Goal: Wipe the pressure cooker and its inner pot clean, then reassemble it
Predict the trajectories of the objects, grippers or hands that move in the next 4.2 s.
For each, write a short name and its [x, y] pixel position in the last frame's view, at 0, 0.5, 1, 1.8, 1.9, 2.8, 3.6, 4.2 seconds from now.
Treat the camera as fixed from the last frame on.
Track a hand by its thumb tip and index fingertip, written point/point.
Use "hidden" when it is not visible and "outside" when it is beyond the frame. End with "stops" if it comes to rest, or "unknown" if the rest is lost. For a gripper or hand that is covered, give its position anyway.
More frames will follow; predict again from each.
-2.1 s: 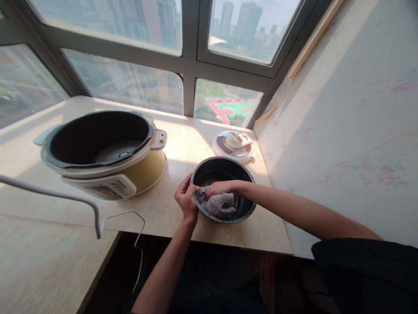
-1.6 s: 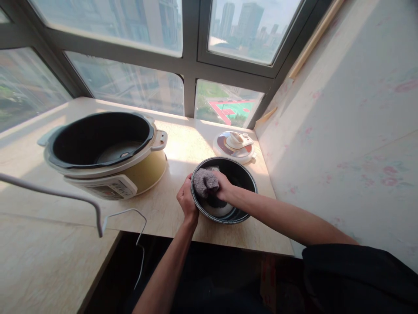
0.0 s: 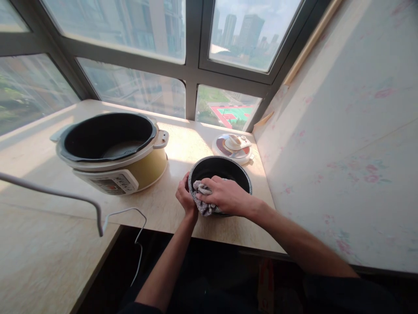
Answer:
copper-colored inner pot with black lining: [220, 185] [220, 185] [218, 183] [216, 187] [215, 188] [207, 188] [203, 184] [208, 184]
gray cleaning cloth: [206, 198] [261, 181] [275, 202] [246, 180] [245, 179] [247, 175] [226, 201] [250, 181]
left hand: [182, 182]/[189, 173] [207, 192]/[207, 179] [232, 207]/[231, 214] [222, 178]/[221, 187] [221, 178]/[219, 187] [182, 174]/[182, 186] [203, 182]/[208, 184] [190, 175]/[190, 180]
right hand: [210, 199]/[196, 197] [261, 183]/[265, 166] [272, 201]/[298, 185] [244, 189]/[247, 167] [245, 185]/[245, 163] [243, 170]/[235, 161] [226, 197]/[222, 175] [244, 174]/[237, 165]

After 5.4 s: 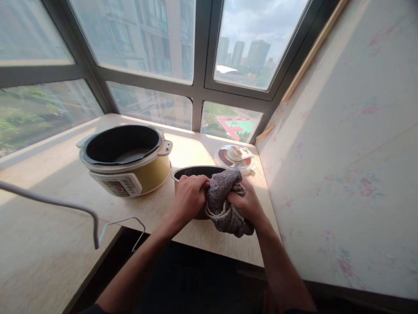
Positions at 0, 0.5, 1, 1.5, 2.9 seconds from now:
gray cleaning cloth: [227, 202] [244, 191] [245, 188] [245, 205] [243, 208]
left hand: [205, 183]/[210, 188] [188, 175]/[190, 181] [176, 170]/[179, 179] [174, 174]/[179, 182] [184, 179]/[188, 187]
right hand: [227, 193]/[221, 179] [243, 183]/[241, 180] [243, 183]/[236, 178] [239, 198]/[230, 187] [244, 198]/[243, 190]

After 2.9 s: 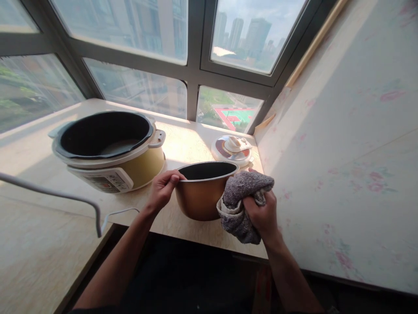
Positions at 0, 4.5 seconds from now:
copper-colored inner pot with black lining: [204, 189] [212, 172]
gray cleaning cloth: [243, 204] [251, 223]
left hand: [179, 174]/[184, 182] [165, 163]/[173, 184]
right hand: [244, 193]/[243, 185] [258, 205]/[254, 211]

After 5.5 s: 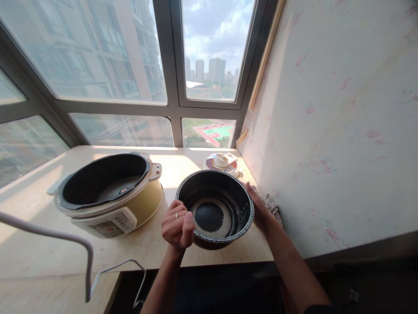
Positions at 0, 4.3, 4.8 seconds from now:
copper-colored inner pot with black lining: [214, 208] [112, 181] [120, 185]
yellow and white pressure cooker body: [109, 195] [120, 199] [131, 202]
right hand: [247, 182]/[231, 182] [152, 169]/[151, 170] unknown

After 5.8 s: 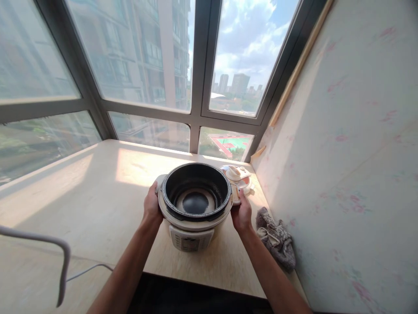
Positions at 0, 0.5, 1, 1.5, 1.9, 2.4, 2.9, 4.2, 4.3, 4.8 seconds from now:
white and maroon cooker lid: [236, 178] [236, 178] [236, 178] [236, 178] [236, 178] [236, 178] [232, 176] [217, 162] [210, 171] [195, 186]
right hand: [240, 188]/[232, 183] [236, 191]/[236, 183] [238, 192]/[236, 185] [237, 193]/[244, 184] [239, 195]/[245, 187] [238, 168]/[231, 171] [228, 170]/[231, 166] [215, 135]/[218, 132] [206, 144]/[210, 139] [185, 166]/[191, 156]

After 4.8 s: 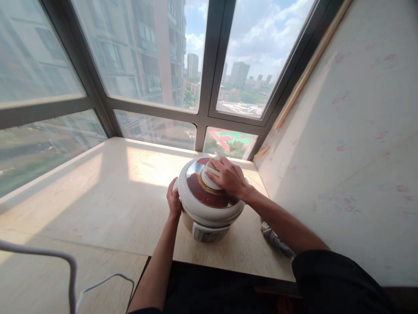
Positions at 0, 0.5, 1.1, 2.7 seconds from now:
right hand: [206, 172]/[209, 162] [207, 175]/[210, 167] [207, 177]/[210, 169] [207, 181]/[206, 174]

